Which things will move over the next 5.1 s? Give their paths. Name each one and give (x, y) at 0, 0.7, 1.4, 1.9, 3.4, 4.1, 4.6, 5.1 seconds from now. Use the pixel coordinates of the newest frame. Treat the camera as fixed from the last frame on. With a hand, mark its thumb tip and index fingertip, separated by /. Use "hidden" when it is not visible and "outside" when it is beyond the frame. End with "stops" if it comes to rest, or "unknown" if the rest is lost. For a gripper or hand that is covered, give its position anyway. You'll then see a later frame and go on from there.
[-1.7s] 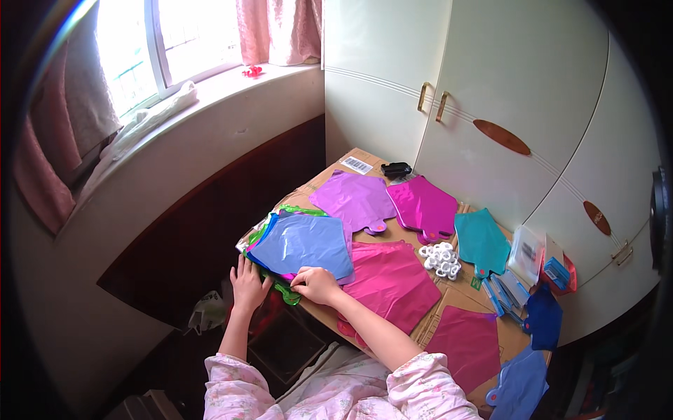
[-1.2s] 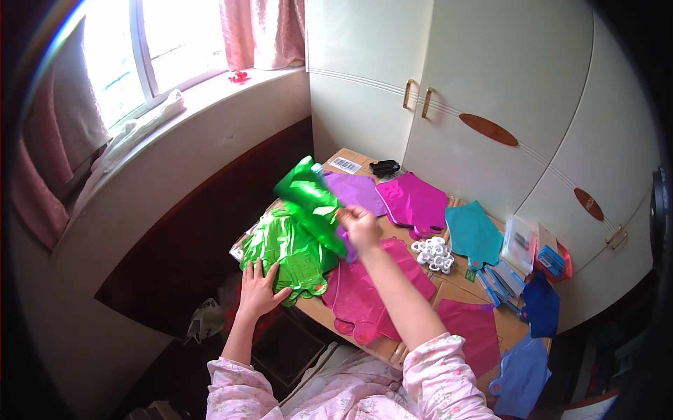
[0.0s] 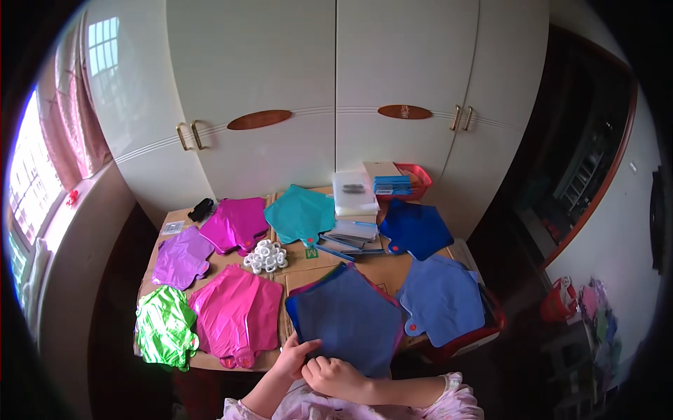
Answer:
stack of star-shaped foil balloons (blue, pink and other colours): (345, 320) (343, 315) (336, 316) (332, 330) (329, 338) (341, 338) stops
left hand: (319, 342)/(318, 328) (306, 320)/(299, 296) (295, 341)/(299, 332) (343, 378)/(360, 380) (331, 381)/(350, 388) (338, 378)/(357, 390) stops
right hand: (316, 372)/(317, 370) (376, 339)/(392, 320) (364, 301)/(369, 286) (351, 306)/(356, 290) (316, 279)/(323, 284) (337, 280)/(339, 283) (344, 281)/(352, 285) (337, 278)/(345, 286)

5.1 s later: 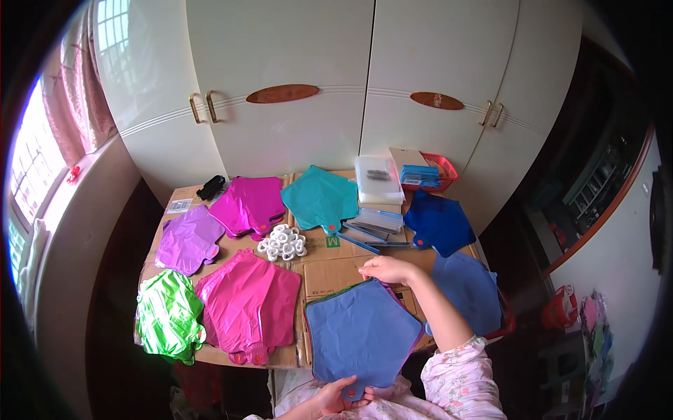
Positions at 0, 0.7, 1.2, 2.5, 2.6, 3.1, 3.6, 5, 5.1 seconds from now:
stack of star-shaped foil balloons (blue, pink and other colours): (361, 334) (356, 331) (356, 331) (366, 332) (368, 332) (355, 334) (352, 333) (350, 325) (350, 322)
left hand: (354, 375)/(368, 386) (354, 376)/(368, 387) (354, 376)/(362, 386) (359, 378)/(358, 388) (357, 377)/(356, 388) (347, 374)/(352, 380) (349, 370)/(363, 380) (357, 369)/(364, 377) (357, 365)/(365, 374)
right hand: (359, 270)/(365, 280) (370, 274)/(367, 270) (365, 272)/(365, 269) (354, 282)/(354, 278) (353, 281)/(352, 281) (334, 280)/(333, 282) (350, 272)/(360, 277) (346, 266)/(351, 268) (346, 263)/(351, 265)

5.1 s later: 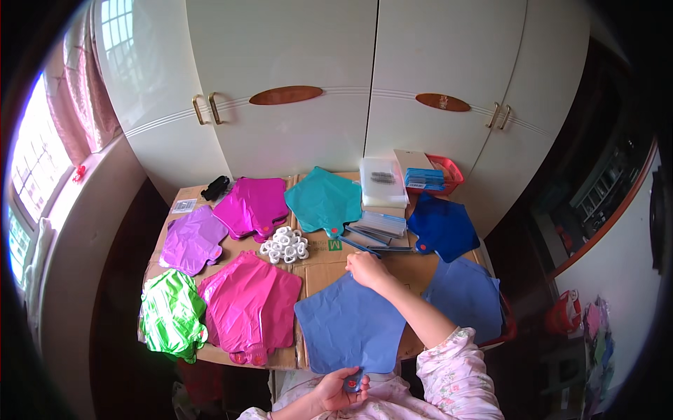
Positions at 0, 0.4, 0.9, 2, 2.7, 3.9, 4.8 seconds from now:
stack of star-shaped foil balloons (blue, pink and other colours): (350, 325) (348, 315) (347, 306) (350, 311) (351, 310) (349, 309) (356, 309)
left hand: (355, 368)/(363, 377) (355, 355)/(361, 366) (355, 350)/(361, 361) (314, 306)/(306, 310) (320, 317)/(308, 311) (314, 297)/(302, 291) (339, 314)/(332, 311)
right hand: (348, 266)/(353, 268) (346, 257)/(351, 257) (342, 304)/(341, 289) (337, 309)/(334, 283) (336, 310)/(334, 285) (338, 309)/(328, 290) (341, 312)/(337, 296)

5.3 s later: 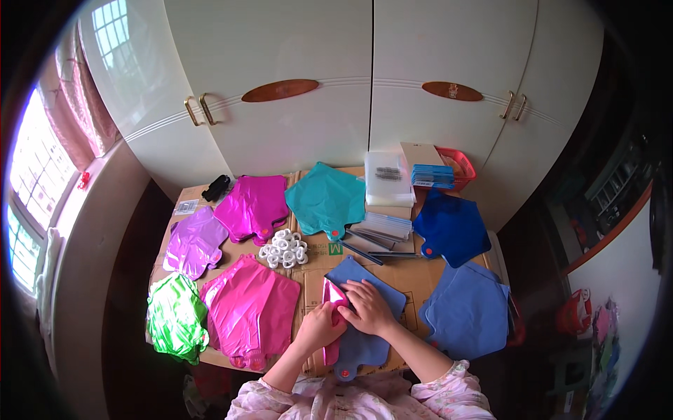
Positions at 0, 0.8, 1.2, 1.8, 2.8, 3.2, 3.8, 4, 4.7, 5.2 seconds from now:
left hand: (342, 321)/(333, 312) (330, 330)/(335, 299) unknown
right hand: (341, 307)/(346, 292) (348, 300)/(352, 295) (349, 300)/(352, 294) (342, 335)/(344, 306) (341, 338)/(344, 304) (342, 355)/(346, 304) (341, 361)/(346, 305) (345, 364)/(347, 308) (364, 293)/(376, 276) (382, 300)/(394, 291)

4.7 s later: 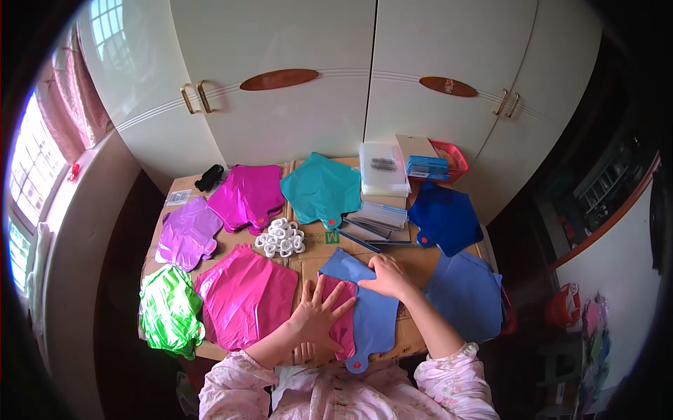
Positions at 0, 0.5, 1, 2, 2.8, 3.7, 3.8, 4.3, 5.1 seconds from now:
stack of star-shaped foil balloons (blue, pink and other colours): (357, 308) (358, 307) (357, 307) (344, 294) stops
right hand: (361, 282)/(372, 265) (379, 289)/(390, 280) (377, 297)/(402, 266) (352, 323)/(351, 301) (348, 326)/(349, 306) unknown

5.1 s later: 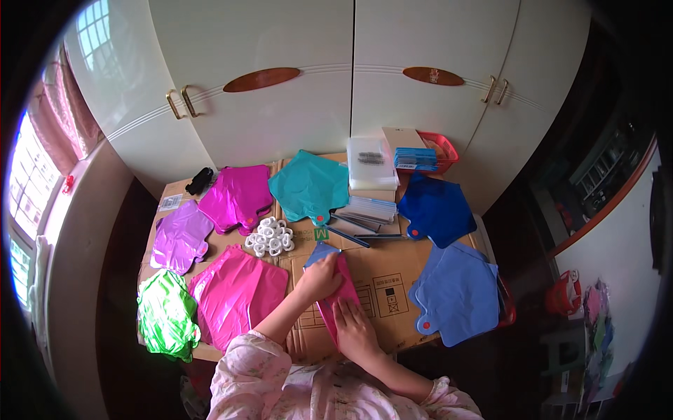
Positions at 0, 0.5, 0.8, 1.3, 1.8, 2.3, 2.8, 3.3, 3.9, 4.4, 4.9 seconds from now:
left hand: (338, 275)/(335, 253) (336, 279)/(329, 261) (348, 299)/(353, 283) (339, 291)/(341, 276) (343, 286)/(337, 250) (343, 297)/(338, 249) (344, 299)/(337, 250) (345, 299)/(338, 251) (342, 294)/(349, 264) (339, 296)/(347, 272) (335, 276)/(337, 250)
right hand: (339, 326)/(337, 304) (338, 326)/(334, 306) (336, 327)/(334, 310) (337, 327)/(334, 308) (339, 329)/(334, 308) (359, 284)/(353, 277) (362, 313)/(355, 294) (372, 337)/(364, 324) (350, 330)/(344, 317) stops

